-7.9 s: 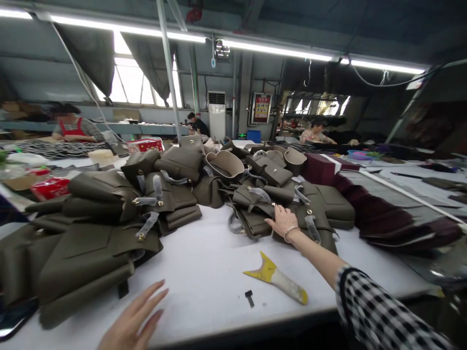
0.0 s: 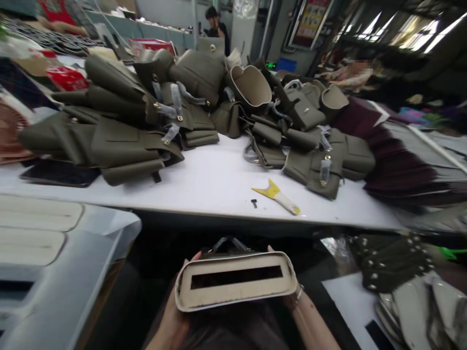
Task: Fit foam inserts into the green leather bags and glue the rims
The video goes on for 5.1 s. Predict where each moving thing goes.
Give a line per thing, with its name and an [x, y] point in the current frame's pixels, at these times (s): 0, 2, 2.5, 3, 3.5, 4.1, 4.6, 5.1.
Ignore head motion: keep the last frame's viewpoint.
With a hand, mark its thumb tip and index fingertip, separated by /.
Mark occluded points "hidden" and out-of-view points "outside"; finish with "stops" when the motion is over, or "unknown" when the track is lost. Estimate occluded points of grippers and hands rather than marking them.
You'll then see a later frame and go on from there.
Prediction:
olive green leather bag: [235, 274] outside stops
cream oblong insert with green divider: hidden [1, 245] [1, 245] [4, 249] outside hidden outside [254, 245]
left hand: [191, 261]/[201, 253] outside outside outside outside unknown

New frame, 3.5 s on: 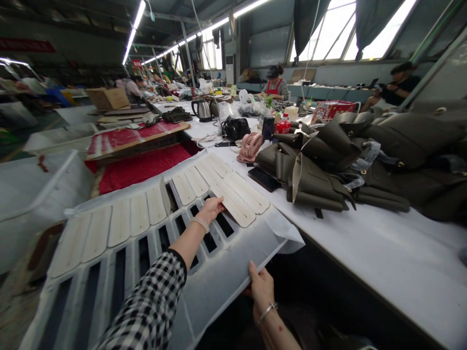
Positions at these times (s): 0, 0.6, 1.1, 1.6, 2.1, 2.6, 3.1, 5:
cream oblong insert with green divider: [234, 203] [167, 197] [358, 285] outside outside outside outside outside
left hand: [224, 194]/[225, 196] [160, 187]/[162, 185] outside/[374, 332] outside outside [349, 332]/[348, 331] unknown
right hand: [248, 259]/[247, 265] [252, 260]/[253, 265] outside/[424, 293] unknown

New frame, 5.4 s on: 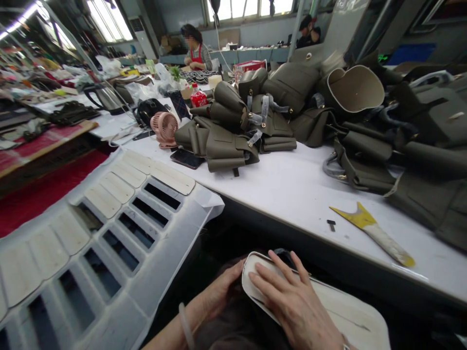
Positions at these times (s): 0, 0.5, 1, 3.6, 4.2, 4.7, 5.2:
olive green leather bag: [274, 316] [272, 319] [275, 318] [306, 269] [306, 272] [297, 269] [291, 267]
cream oblong insert with green divider: [314, 306] [313, 310] [318, 309] [309, 299] [311, 301] [305, 299] [304, 295]
left hand: [245, 262]/[260, 261] [246, 263]/[259, 262] [251, 265]/[260, 254] outside/[389, 345] outside outside outside/[361, 347]
right hand: [273, 294]/[249, 277] [282, 302]/[245, 282] [281, 301]/[248, 281] unknown

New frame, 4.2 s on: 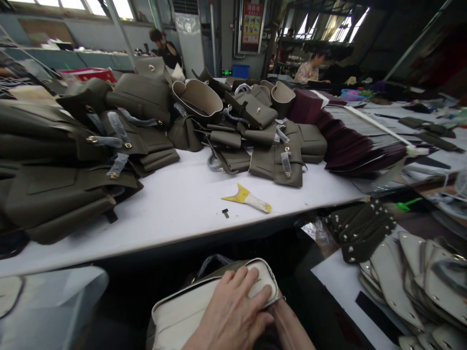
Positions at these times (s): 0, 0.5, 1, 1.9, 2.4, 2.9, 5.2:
olive green leather bag: [208, 278] [204, 280] [197, 284] [186, 285] [202, 277] [201, 284] [199, 280]
cream oblong insert with green divider: [215, 305] [211, 308] [209, 305] [201, 307] [200, 309] [205, 317] [218, 304]
left hand: [274, 322]/[273, 295] [275, 318]/[267, 298] [257, 301]/[253, 304] [237, 287]/[252, 283] [171, 301]/[183, 277] [166, 306]/[178, 284] [247, 296]/[250, 264]

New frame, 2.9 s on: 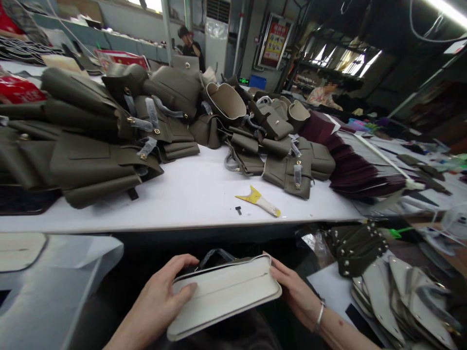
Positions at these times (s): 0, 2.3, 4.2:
olive green leather bag: [219, 267] [216, 264] [188, 312]
cream oblong insert with green divider: [225, 296] [233, 287] [218, 302]
left hand: [191, 279]/[199, 263] [259, 285]/[262, 258] unknown

